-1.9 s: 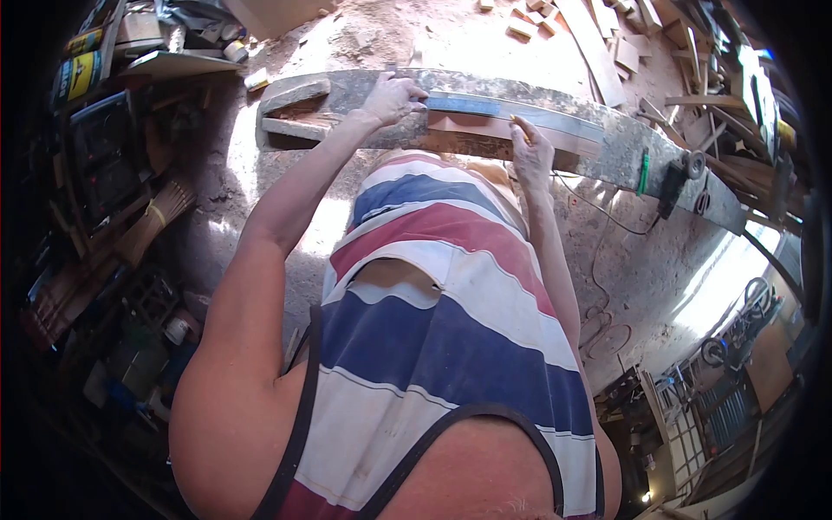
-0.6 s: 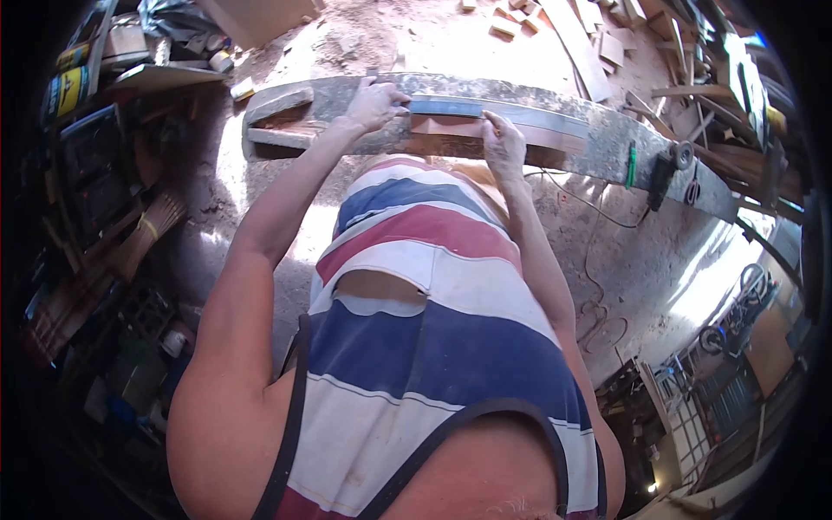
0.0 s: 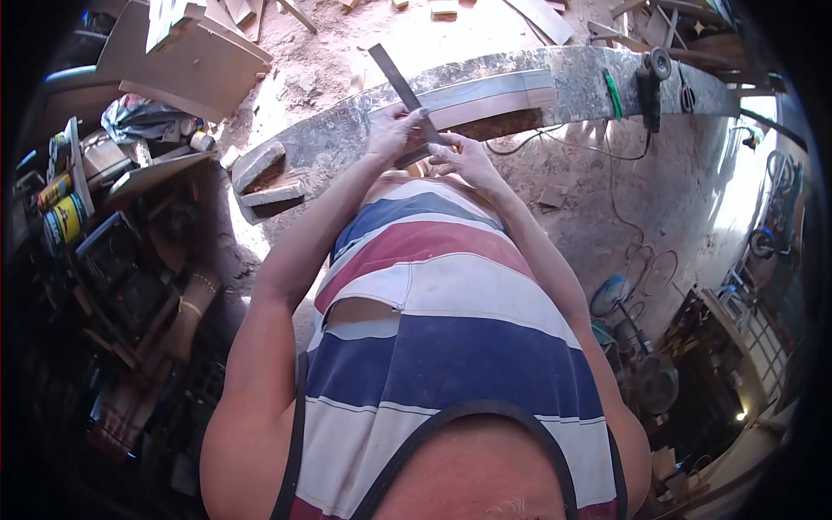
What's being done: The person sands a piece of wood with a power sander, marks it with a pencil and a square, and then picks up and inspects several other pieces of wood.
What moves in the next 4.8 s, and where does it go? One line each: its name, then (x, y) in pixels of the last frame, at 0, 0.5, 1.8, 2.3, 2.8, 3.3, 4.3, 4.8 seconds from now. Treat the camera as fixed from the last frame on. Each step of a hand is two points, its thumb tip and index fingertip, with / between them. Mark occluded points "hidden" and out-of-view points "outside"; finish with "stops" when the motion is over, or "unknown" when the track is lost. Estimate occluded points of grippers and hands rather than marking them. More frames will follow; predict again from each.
metal try square: (411, 103) (428, 104) (427, 97) (425, 89) (424, 98) (320, 136) stops
yellow pencil: (449, 146) (452, 141) hidden (449, 98) (500, 137) (455, 77) (431, 74) (418, 75)
left hand: (423, 110)/(425, 117) (432, 156)/(420, 92) (424, 149)/(429, 100) (423, 148)/(429, 100) (423, 152)/(422, 123) (351, 156)/(341, 149) (419, 132)/(377, 107) (421, 131)/(377, 106)
right hand: (433, 148)/(429, 142) (435, 135)/(431, 138) (446, 127)/(446, 137) (438, 96)/(433, 87) (486, 136)/(482, 132) (445, 83)/(445, 86) (424, 85)/(428, 79) (413, 87)/(416, 80)

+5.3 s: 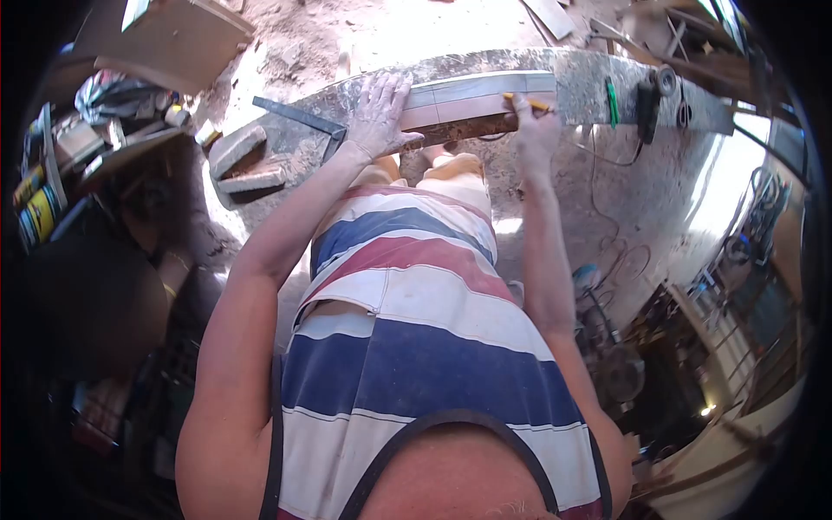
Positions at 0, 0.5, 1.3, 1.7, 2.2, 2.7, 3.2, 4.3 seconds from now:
yellow pencil: (528, 103) (463, 138) (441, 141) (559, 174) hidden hidden hidden (581, 136)
pair of curved wood pieces with pencil marks: (465, 99) (465, 99) (465, 99) (465, 99) (465, 99) (461, 96) (476, 81) (432, 74)
left hand: (418, 137)/(409, 82) (413, 130)/(414, 85) (413, 129)/(414, 84) (413, 132)/(414, 84) (414, 133)/(419, 80) (474, 128)/(473, 70) (495, 109)/(472, 55) (385, 59)/(451, 41)
right hand: (516, 96)/(516, 98) (462, 129)/(459, 129) (447, 133)/(440, 131) (560, 161)/(554, 157) (483, 261)/(480, 259) (540, 238)/(538, 242) (595, 189)/(590, 195) (567, 122)/(560, 109)

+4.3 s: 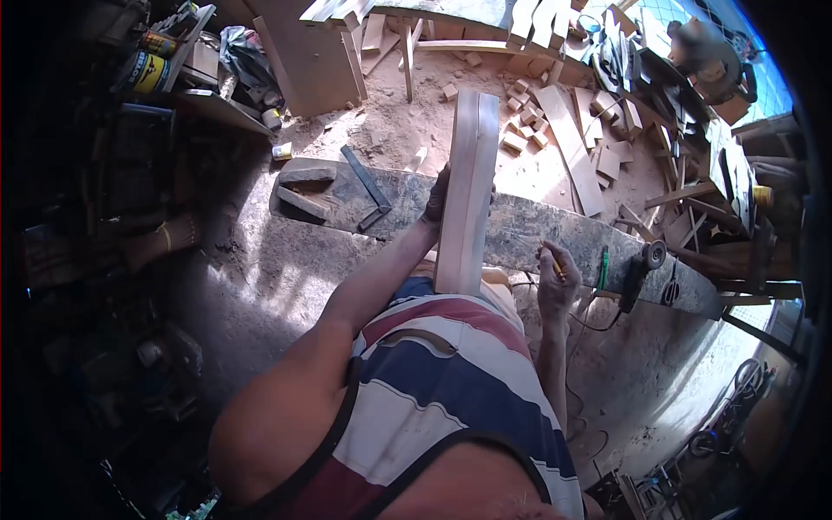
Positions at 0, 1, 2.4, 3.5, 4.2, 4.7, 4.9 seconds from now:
yellow pencil: (555, 265) (498, 205) (576, 234) hidden hidden hidden hidden
pair of curved wood pieces with pencil marks: (468, 188) (475, 196) (480, 196) (427, 113) (436, 68) (435, 90) (405, 59)
left hand: (444, 162)/(490, 171) (452, 169)/(493, 172) (456, 167)/(500, 175) (435, 105)/(430, 110) (413, 59)/(410, 72) (406, 120)/(426, 122) (401, 76)/(402, 84)
right hand: (547, 252)/(545, 242) (484, 195)/(486, 186) (562, 209)/(547, 204) (440, 75)/(439, 77) (480, 37)/(436, 36) (457, 62)/(426, 72) (417, 43)/(423, 53)

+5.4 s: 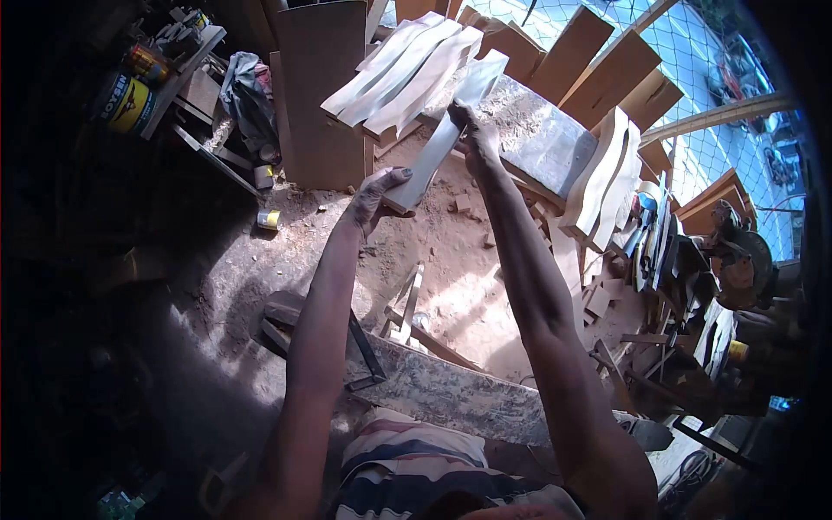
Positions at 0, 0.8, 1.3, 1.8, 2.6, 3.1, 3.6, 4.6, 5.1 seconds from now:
pair of curved wood pieces with pencil marks: (445, 135) (435, 112) (443, 97) stops
pair of curved wood pieces: (595, 173) (595, 173) (595, 173) (595, 173) (595, 173) (595, 173) (597, 170) (503, 385) (502, 409)
left hand: (408, 173)/(413, 174) (394, 157)/(393, 155) (406, 129)/(396, 128) (391, 132)/(388, 136) (427, 431)/(420, 416) (465, 419)/(454, 405) (593, 217)/(557, 207) (454, 440)/(440, 408) (441, 420)/(458, 405)
right hand: (461, 103)/(454, 113) (442, 97)/(440, 108) (447, 80)/(450, 97) (439, 182)/(460, 173) (529, 427)/(526, 423) (506, 474)/(497, 478) (488, 490)/(475, 494) (503, 476)/(492, 480) (516, 480)/(512, 479)

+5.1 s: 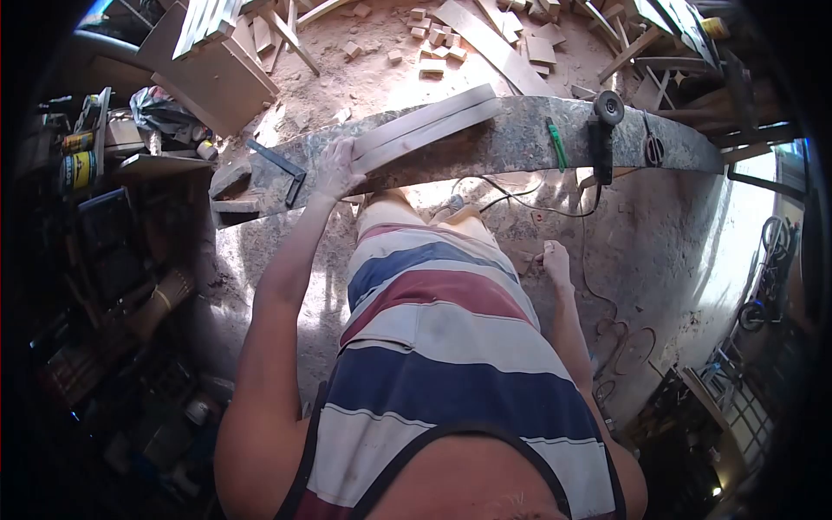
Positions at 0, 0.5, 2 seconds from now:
pair of curved wood pieces: (419, 129) (415, 131) (398, 148)
left hand: (364, 173)/(354, 139) (342, 167)/(335, 162) (331, 166)/(328, 160)
right hand: (544, 240)/(541, 243) (503, 108)/(517, 93) (470, 141)/(479, 122)

